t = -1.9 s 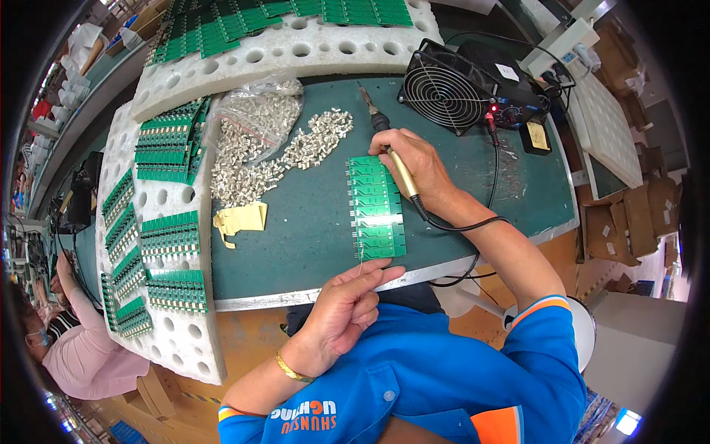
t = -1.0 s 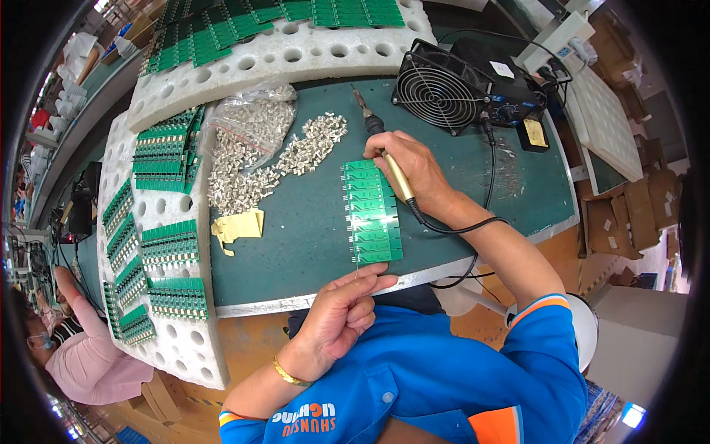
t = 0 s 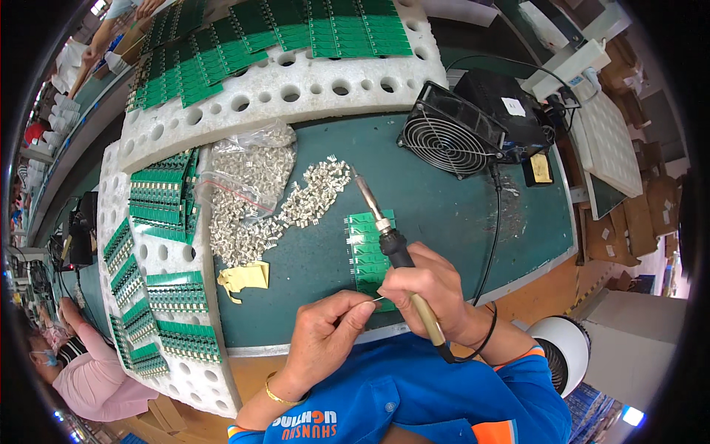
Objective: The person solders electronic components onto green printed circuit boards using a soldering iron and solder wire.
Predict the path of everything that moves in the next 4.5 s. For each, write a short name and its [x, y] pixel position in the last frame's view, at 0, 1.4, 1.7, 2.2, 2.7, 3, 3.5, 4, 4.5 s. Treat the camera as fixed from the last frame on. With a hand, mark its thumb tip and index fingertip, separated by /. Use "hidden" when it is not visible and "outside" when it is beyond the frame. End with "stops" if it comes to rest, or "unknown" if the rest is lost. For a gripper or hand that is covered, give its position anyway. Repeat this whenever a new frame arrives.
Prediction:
soldering iron with gold handle: [404, 269] [420, 265] [419, 264] [417, 264] [416, 266] [411, 270] [403, 276] [401, 282] [400, 284]
thin solder wire: [375, 300] [311, 248] [314, 246] stops
left hand: [369, 306]/[373, 306] [306, 256]/[303, 250] stops
right hand: [384, 286]/[394, 277] [399, 261]/[407, 249] [398, 261]/[403, 248] [397, 261]/[402, 249] [396, 263]/[401, 250] [392, 269]/[398, 255] [383, 289]/[391, 265] [379, 303]/[386, 272] [377, 308]/[386, 275]

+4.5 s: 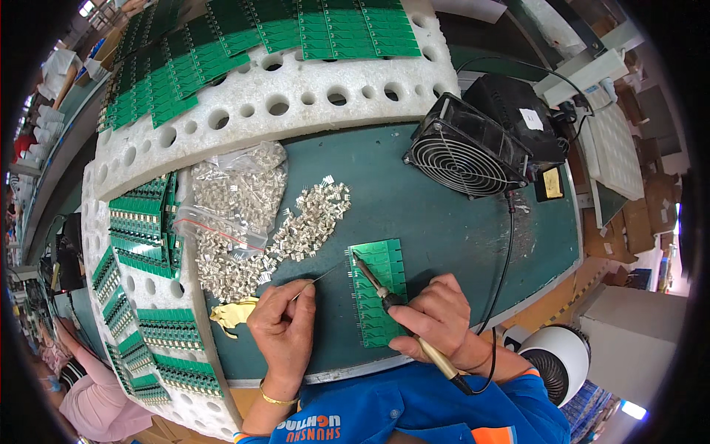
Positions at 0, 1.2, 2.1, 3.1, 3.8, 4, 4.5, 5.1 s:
soldering iron with gold handle: [408, 320] [419, 322] [417, 319] [410, 329] [407, 335] [408, 335] [423, 331] [422, 331]
thin solder wire: [317, 279] [319, 283] [320, 282] [322, 285] [323, 286] [323, 287] [321, 289] [321, 296]
right hand: [383, 345]/[393, 312] [401, 332]/[404, 308] [399, 327]/[404, 306] [388, 343]/[399, 317] [379, 354]/[394, 320] [381, 356]/[395, 321] [406, 359]/[412, 320] [408, 338]/[411, 316]

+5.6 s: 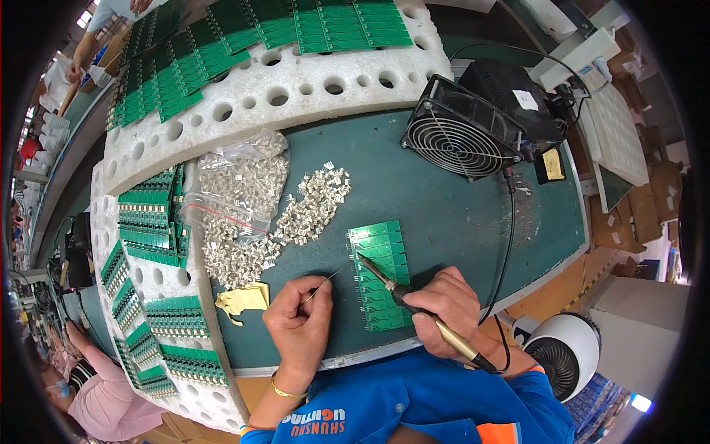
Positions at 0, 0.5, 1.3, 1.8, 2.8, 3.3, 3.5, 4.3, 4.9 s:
soldering iron with gold handle: [424, 311] [424, 311] [420, 317] [417, 324] [430, 317] [428, 308] [428, 308] [430, 305] [434, 296]
thin solder wire: [327, 280] [329, 278] [333, 279] [330, 281] [324, 285] [319, 291] [320, 292] [319, 297] [325, 291]
right hand: [408, 314]/[411, 298] [408, 313]/[411, 297] [404, 325]/[410, 305] [399, 338]/[408, 310] [415, 329]/[420, 305] [415, 325]/[417, 301] [416, 327]/[416, 301] [418, 323]/[418, 299] [428, 305]/[425, 292]

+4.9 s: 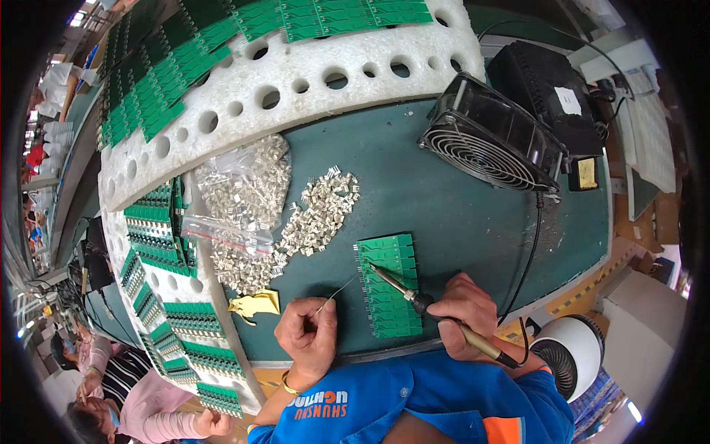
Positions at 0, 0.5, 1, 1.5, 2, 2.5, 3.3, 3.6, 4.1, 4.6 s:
soldering iron with gold handle: [442, 314] [441, 320] [435, 323] [429, 328] [443, 328] [450, 330] [448, 312] [447, 324] [444, 339] [437, 334]
right hand: [434, 323]/[432, 308] [431, 329]/[429, 312] [421, 332]/[423, 317] [415, 343]/[420, 320] [431, 348]/[435, 319] [443, 353]/[442, 322] [434, 339]/[434, 304] [439, 346]/[436, 317] [427, 347]/[434, 325] [422, 336]/[428, 322]

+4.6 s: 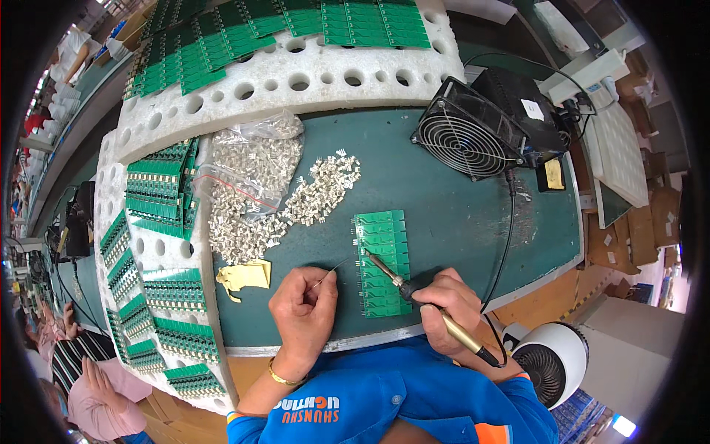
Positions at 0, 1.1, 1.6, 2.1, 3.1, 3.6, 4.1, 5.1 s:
soldering iron with gold handle: [429, 305] [430, 313] [428, 312] [426, 315] [425, 314] [421, 322] [415, 329] [420, 334]
thin solder wire: [332, 271] [334, 279] [336, 280] stops
left hand: [332, 275]/[325, 282] [332, 284]/[325, 291] stops
right hand: [415, 308]/[420, 294] [416, 315]/[418, 304] [415, 313]/[417, 304] [412, 314]/[415, 307] [410, 318]/[415, 306] [402, 333]/[411, 313] [390, 345]/[404, 319] [399, 350]/[409, 324]

